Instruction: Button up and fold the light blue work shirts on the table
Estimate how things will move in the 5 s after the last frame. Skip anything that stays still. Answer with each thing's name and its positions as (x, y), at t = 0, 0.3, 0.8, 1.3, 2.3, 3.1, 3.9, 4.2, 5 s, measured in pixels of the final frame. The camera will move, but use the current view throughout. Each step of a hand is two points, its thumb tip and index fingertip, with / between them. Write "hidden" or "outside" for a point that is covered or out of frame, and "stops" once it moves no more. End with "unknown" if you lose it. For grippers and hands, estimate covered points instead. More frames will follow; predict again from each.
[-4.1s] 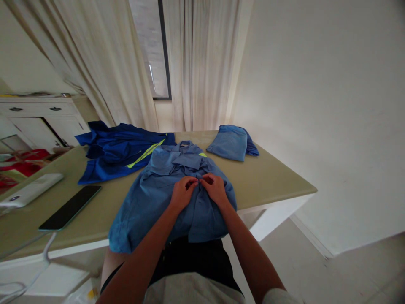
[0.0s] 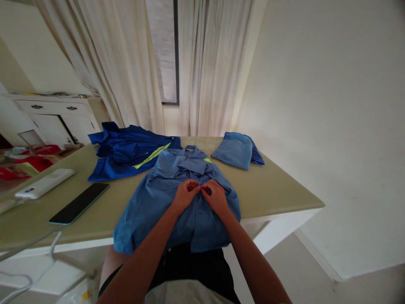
left hand: (201, 187)/(198, 184) (199, 188)/(198, 185) (198, 188)/(198, 185) (199, 184)/(200, 187) (201, 188)/(199, 185) (195, 202)/(201, 198) (188, 206)/(203, 199) (204, 219)/(209, 211) (203, 222)/(200, 219)
right hand: (202, 188)/(201, 190) (202, 188)/(200, 189) (203, 188)/(200, 188) (202, 188)/(200, 190) (203, 184)/(203, 188) (195, 203)/(200, 204) (211, 204)/(206, 196) (211, 201)/(209, 194) (218, 215)/(209, 204)

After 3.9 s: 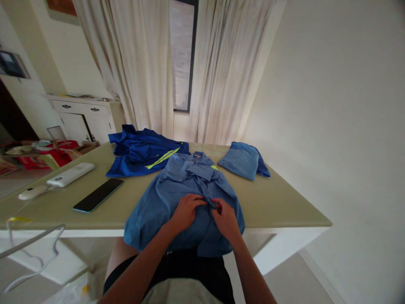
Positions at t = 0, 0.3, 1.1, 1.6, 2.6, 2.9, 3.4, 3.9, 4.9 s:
left hand: (193, 209)/(208, 204) (208, 223)/(214, 217) (207, 226)/(205, 223) (209, 235)/(206, 225) (210, 219)/(211, 223) (211, 219)/(210, 223) (205, 212)/(206, 212) (170, 180)/(169, 171) (162, 182)/(166, 168)
right hand: (215, 210)/(211, 201) (216, 207)/(214, 199) (222, 221)/(214, 209) (222, 221)/(214, 218) (210, 225)/(208, 217) (212, 222)/(207, 220) (208, 212)/(208, 200) (205, 216)/(206, 203) (206, 190)/(208, 181)

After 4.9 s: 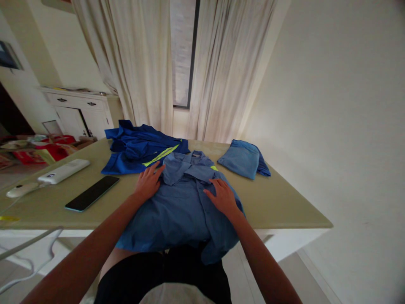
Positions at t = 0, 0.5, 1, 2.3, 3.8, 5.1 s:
light blue work shirt: (186, 207) (187, 205) (187, 206) (192, 190) (192, 178) (188, 192)
left hand: (160, 179)/(164, 165) (186, 169)/(186, 170) (125, 249)/(115, 245) (155, 156)/(159, 159) (178, 178)/(177, 179) unknown
right hand: (205, 189)/(207, 179) (208, 162)/(207, 161) (251, 227)/(256, 225) (249, 172)/(237, 178) (209, 179)/(212, 179) (196, 169)/(195, 166)

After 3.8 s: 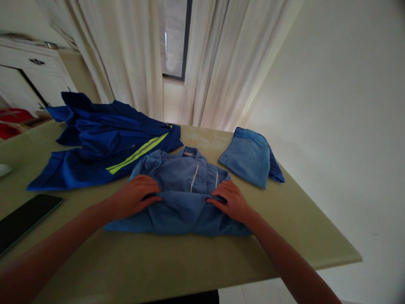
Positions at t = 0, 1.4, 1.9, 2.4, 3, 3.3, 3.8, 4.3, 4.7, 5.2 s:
light blue work shirt: (182, 196) (177, 212) (170, 219) (166, 221) (182, 202) (178, 202) (182, 199) (179, 199) (177, 200) (179, 212)
right hand: (208, 201)/(212, 197) (190, 176)/(188, 171) (165, 302)/(141, 273) (198, 245)/(186, 230) (213, 212)/(211, 186) (218, 227)/(212, 213) (231, 214)/(230, 203) (196, 208)/(190, 194) (203, 218)/(205, 193) (228, 230)/(227, 221)

